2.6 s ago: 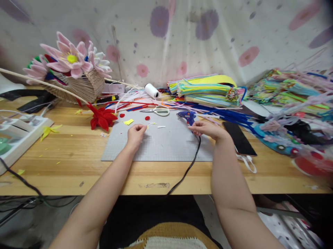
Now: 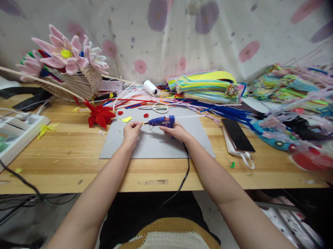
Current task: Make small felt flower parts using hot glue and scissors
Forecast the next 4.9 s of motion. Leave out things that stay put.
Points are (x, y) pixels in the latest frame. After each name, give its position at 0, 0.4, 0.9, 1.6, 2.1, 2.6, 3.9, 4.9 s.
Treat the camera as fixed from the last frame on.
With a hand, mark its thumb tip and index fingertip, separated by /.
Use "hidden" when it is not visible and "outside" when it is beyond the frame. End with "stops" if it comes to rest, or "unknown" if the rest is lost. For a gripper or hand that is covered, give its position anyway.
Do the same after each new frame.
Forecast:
blue hot glue gun: (165, 122) (166, 121) (193, 110) (186, 114) stops
white stem with rolled yellow felt tip: (144, 123) (145, 123) (145, 122) (143, 120) (150, 121) (152, 122) (131, 116) (150, 123)
left hand: (142, 122)/(141, 124) (144, 123)/(142, 125) (144, 122)/(142, 124) (144, 121)/(139, 124) (150, 124)/(147, 126) (153, 124)/(152, 123) (133, 115)/(133, 116) (151, 119)/(148, 119)
right hand: (159, 127)/(165, 132) (160, 126)/(166, 131) (186, 110)/(185, 118) (182, 124)/(191, 123) (147, 128)/(152, 120) (148, 127)/(155, 120) (168, 118)/(166, 118) (168, 118)/(169, 120)

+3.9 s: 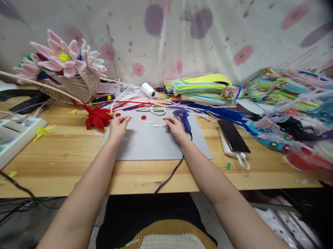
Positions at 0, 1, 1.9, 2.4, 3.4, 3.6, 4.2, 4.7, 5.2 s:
white stem with rolled yellow felt tip: (129, 118) (148, 125) (149, 127) (151, 123) (149, 127) (148, 126) (151, 123) (151, 123) (144, 125)
left hand: (131, 117)/(131, 118) (149, 121)/(146, 121) (148, 127)/(149, 127) (150, 129)/(151, 128) (149, 128)/(145, 125) (149, 127)/(142, 124) (151, 129)/(145, 125) (152, 129)/(145, 126) (145, 126)/(141, 123)
right hand: (166, 120)/(164, 120) (165, 120)/(166, 122) (165, 120)/(162, 119) (151, 125)/(152, 121) (159, 120)/(155, 124) (158, 117)/(154, 122) (154, 125)/(154, 122) (151, 126)/(153, 124) (159, 116)/(156, 122)

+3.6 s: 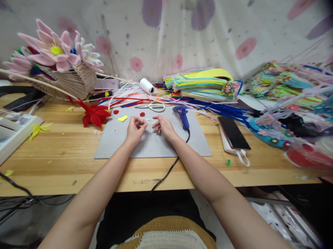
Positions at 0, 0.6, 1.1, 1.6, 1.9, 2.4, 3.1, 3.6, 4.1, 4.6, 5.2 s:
white stem with rolled yellow felt tip: (146, 123) (150, 120) (149, 120) (143, 122) (142, 114) (127, 121) hidden hidden hidden hidden hidden
small yellow felt strip: hidden hidden hidden hidden hidden hidden (125, 118) (126, 118) (127, 120) (143, 132) (152, 126)
left hand: (147, 124)/(140, 122) (149, 126)/(143, 122) (151, 126)/(144, 123) (144, 123)/(139, 120) (144, 116)/(139, 112) (132, 120)/(131, 115) (124, 120)/(123, 116) (124, 120)/(124, 115) (127, 123)/(127, 118) (140, 133)/(145, 125) (147, 133)/(152, 120)
right hand: (157, 114)/(152, 119) (152, 121)/(153, 119) (149, 123)/(152, 121) (157, 113)/(155, 119) (167, 113)/(164, 120) (164, 116)/(163, 121) (162, 115)/(161, 124) (162, 116)/(161, 124) (162, 117)/(161, 124) (165, 117)/(163, 118) (161, 122)/(160, 116)

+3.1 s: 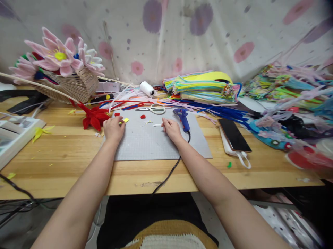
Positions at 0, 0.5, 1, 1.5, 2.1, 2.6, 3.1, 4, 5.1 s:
small yellow felt strip: (125, 120) (126, 121) (128, 122) (144, 134) (153, 128) (150, 129) stops
short thin white stem: hidden hidden hidden hidden hidden hidden (156, 119) (148, 120) (141, 126)
left hand: (124, 123)/(124, 119) (124, 123)/(125, 117) (128, 126)/(128, 121) (140, 135)/(146, 128) (148, 136)/(153, 123) (148, 123)/(153, 112) (153, 122)/(158, 115) (148, 122)/(152, 111) (141, 126)/(143, 127)
right hand: (163, 118)/(162, 127) (162, 119)/(161, 126) (162, 119)/(161, 126) (166, 119)/(164, 120) (162, 124)/(161, 118) (161, 125)/(159, 119) (161, 126)/(159, 118) (156, 125)/(155, 117) (200, 103)/(199, 101)

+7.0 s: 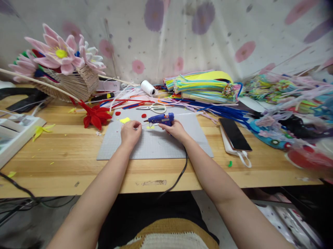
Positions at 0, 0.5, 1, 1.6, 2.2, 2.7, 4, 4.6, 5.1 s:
blue hot glue gun: (164, 120) (162, 121) (163, 121) (164, 120) (187, 112) stops
short thin white stem: (139, 126) (140, 126) (140, 125) (140, 126) (139, 126) (139, 125) (140, 125) (146, 125) (146, 125)
right hand: (158, 124)/(162, 127) (157, 126)/(158, 123) (157, 126)/(159, 124) (159, 124)/(161, 123) (183, 114)/(188, 114) (175, 123)/(178, 125) (154, 123)/(151, 118) (151, 125)/(154, 120) (151, 125)/(154, 120)

